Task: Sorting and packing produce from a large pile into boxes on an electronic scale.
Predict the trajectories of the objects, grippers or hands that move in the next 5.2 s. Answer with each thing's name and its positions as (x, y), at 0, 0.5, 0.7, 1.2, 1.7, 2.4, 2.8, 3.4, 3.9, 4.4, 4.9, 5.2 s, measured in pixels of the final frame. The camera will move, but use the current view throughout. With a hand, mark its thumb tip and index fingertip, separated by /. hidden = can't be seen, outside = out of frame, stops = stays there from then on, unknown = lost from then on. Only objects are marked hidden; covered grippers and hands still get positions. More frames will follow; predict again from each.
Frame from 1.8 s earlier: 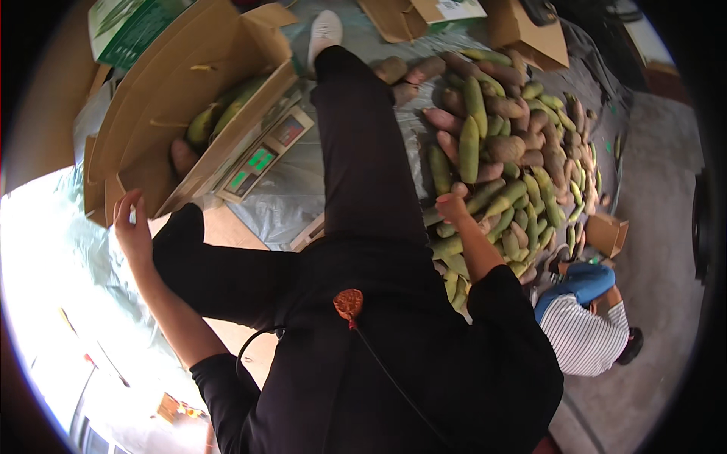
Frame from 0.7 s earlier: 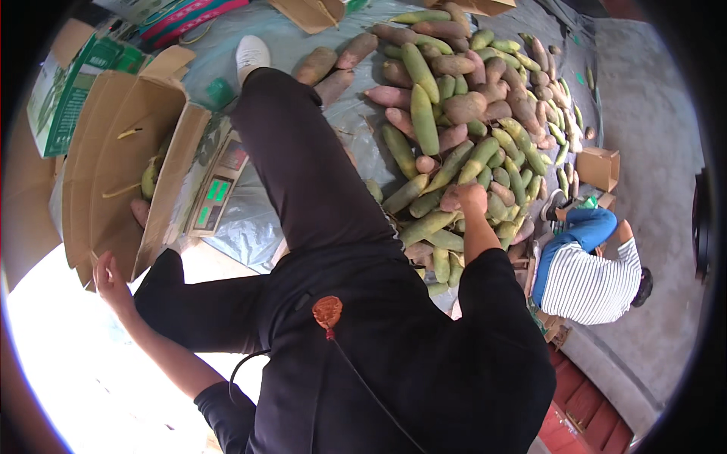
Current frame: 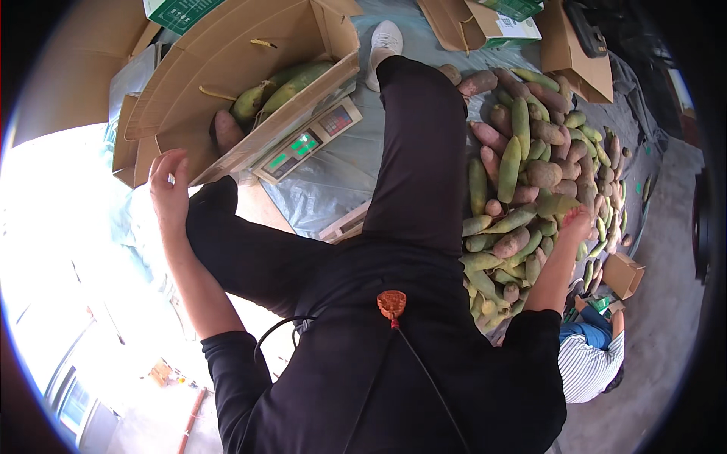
long green radish with a thin root: (557, 205) (525, 27) outside (304, 40) (278, 71) stops
right hand: (582, 206)/(580, 205) (621, 67)/(617, 80) unknown

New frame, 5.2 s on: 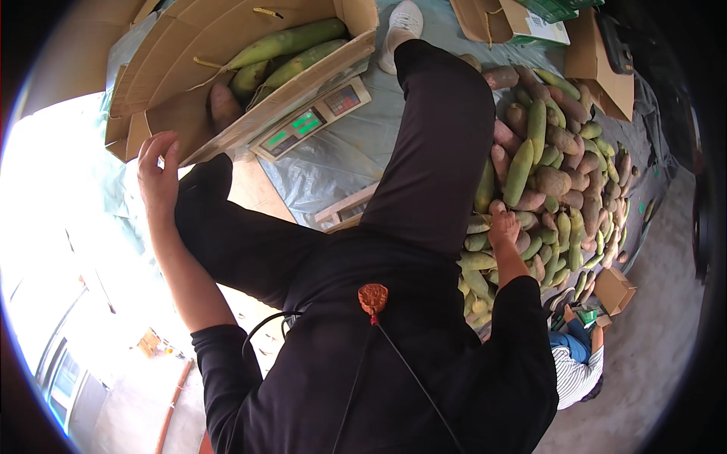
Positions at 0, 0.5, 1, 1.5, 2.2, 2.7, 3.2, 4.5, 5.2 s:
green-printed cardboard box with yellow rope handles: (248, 70) (248, 70) (248, 70) (248, 70) (231, 62) (245, 58) (160, 86) (245, 321) (211, 362)
long green radish with a thin root: (287, 42) (287, 42) (287, 42) (287, 42) (287, 42) (278, 46) (215, 54) (265, 285) hidden
pale green radish: (521, 220) (523, 220) (540, 176) outside (293, 64) (287, 73) (218, 86) (271, 303) hidden
left hand: (173, 143)/(173, 135) (173, 144)/(173, 136) (176, 147)/(176, 137) (175, 150)/(174, 141) (152, 153)/(150, 148) (189, 121)/(183, 138) (145, 147)/(144, 154) (260, 340)/(259, 345) (252, 243)/(241, 234)
right hand: (497, 225)/(496, 212) (495, 217)/(499, 218) (573, 165)/(569, 168) outside outside (371, 1)/outside outside (247, 283)/(248, 274) (155, 223)/(160, 216)

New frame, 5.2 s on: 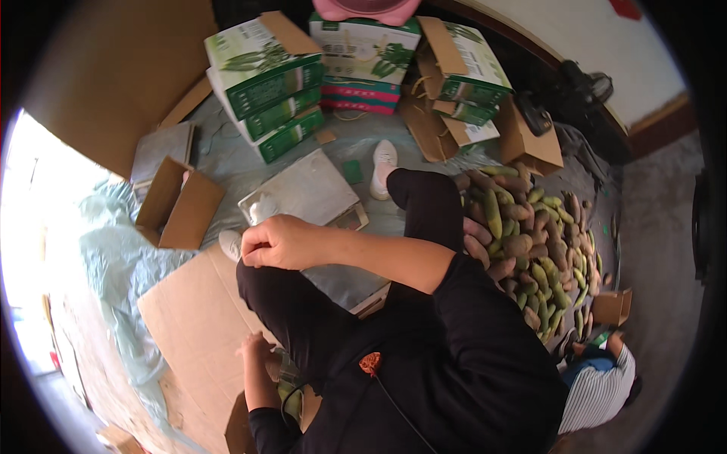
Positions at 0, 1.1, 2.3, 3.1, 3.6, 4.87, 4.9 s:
green-printed cardboard box with yellow rope handles: (466, 62) (466, 62) (474, 65) (486, 93) (334, 135) (306, 186) (304, 187)
left hand: (273, 347)/(261, 340) (255, 340)/(253, 338) (285, 211)/(284, 203) (283, 211)/(282, 201) (249, 225)/(239, 202) (264, 225)/(263, 194) (264, 225)/(263, 195)
right hand: (251, 263)/(251, 262) (400, 145)/(397, 148) (477, 81)/(482, 70) (565, 132)/(563, 126) (422, 94)/(415, 89) (434, 251)/(433, 251) (431, 256)/(429, 255)

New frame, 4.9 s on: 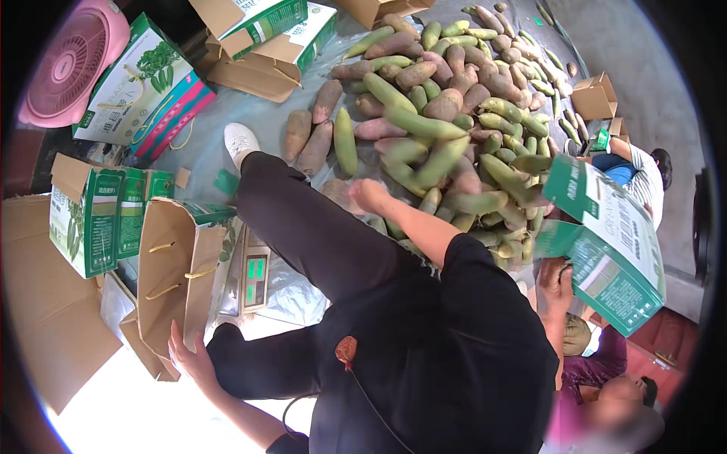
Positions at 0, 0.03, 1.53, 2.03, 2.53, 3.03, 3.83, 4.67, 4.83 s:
green-printed cardboard box with yellow rope handles: (187, 278) (188, 280) (176, 277) (172, 284) (182, 280) (187, 280) stops
green radish: hidden hidden (376, 170) (382, 166) (251, 113) (181, 292) hidden hidden hidden
left hand: (196, 337)/(172, 322) (196, 337)/(173, 322) (205, 309)/(190, 295) (167, 283)/(163, 279) (212, 314)/(207, 307) (217, 317)/(210, 309) (209, 319)/(204, 312) stops
right hand: (350, 191)/(350, 191) (351, 198)/(351, 196) (393, 163)/(388, 152) (390, 168)/(389, 150) (292, 119)/(281, 90) (187, 271)/(179, 263) (239, 136)/(236, 123) (414, 145)/(412, 133) (410, 142)/(410, 136)

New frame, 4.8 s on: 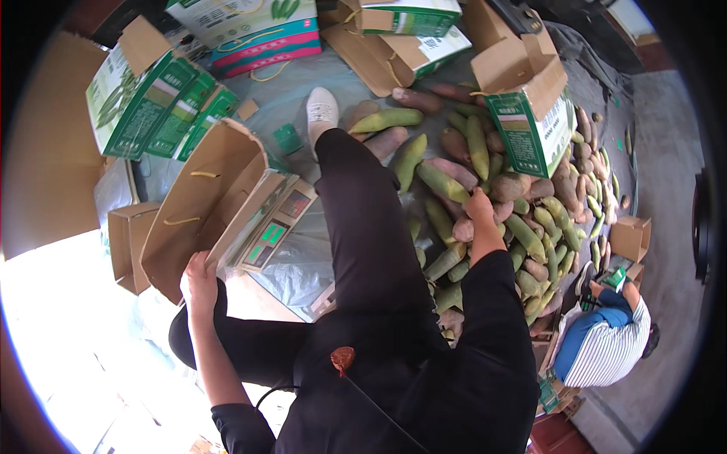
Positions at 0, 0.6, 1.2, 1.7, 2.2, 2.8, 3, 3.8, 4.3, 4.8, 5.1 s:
green radish with a curved root: (443, 182) (452, 170) (218, 153) (227, 179) (232, 194) stops
plump green radish: (413, 229) (413, 229) (413, 229) (413, 229) (413, 229) (405, 238) (407, 237) (405, 128) (140, 224) (179, 253) (189, 241)
left hand: (213, 263)/(210, 254) (219, 259)/(220, 251) (220, 260)/(217, 253) (219, 259)/(216, 250) (213, 258)/(212, 249) (210, 261)/(207, 250) (213, 261)/(209, 251) (227, 259)/(228, 251) (235, 239)/(237, 237) (242, 229)/(243, 231) (245, 232)/(242, 232)
right hand: (474, 198)/(476, 192) (459, 153)/(462, 146) (192, 139)/(185, 129) (194, 216)/(190, 205) (423, 162)/(423, 157) (407, 229)/(418, 236) (404, 229)/(419, 230) (415, 138)/(425, 105) (178, 164)/(139, 120) (202, 231)/(168, 228) (211, 223)/(180, 222)

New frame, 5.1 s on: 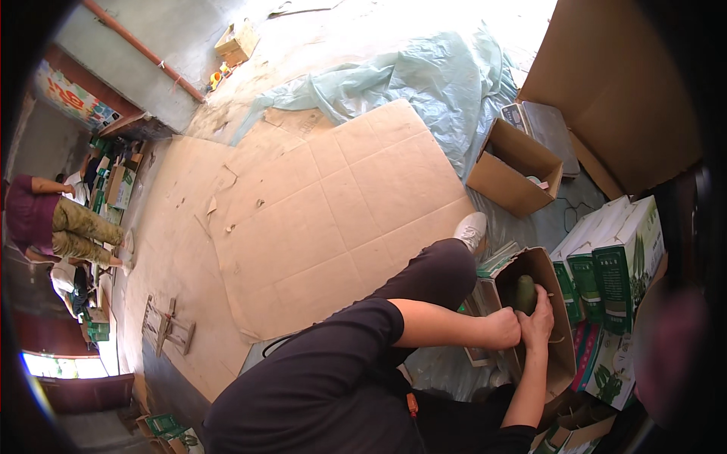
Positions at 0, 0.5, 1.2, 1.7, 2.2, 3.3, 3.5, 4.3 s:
plump green radish: (525, 295) (518, 302) (514, 309) stops
slender yellow-green radish: hidden hidden hidden hidden hidden (496, 428) (495, 428) (510, 448)
left hand: (500, 341)/(501, 337) (501, 342)/(501, 338) (503, 338)/(501, 336) (497, 335)/(499, 334) (490, 326)/(494, 327) (498, 327)/(502, 327) (498, 326)/(500, 324) (494, 332)/(498, 331)
right hand: (521, 314)/(539, 285) (524, 316)/(535, 296) (580, 400)/(586, 394) (501, 408)/(508, 405) (411, 414)/(418, 414) (486, 419)/(500, 415) (498, 405)/(505, 400) outside

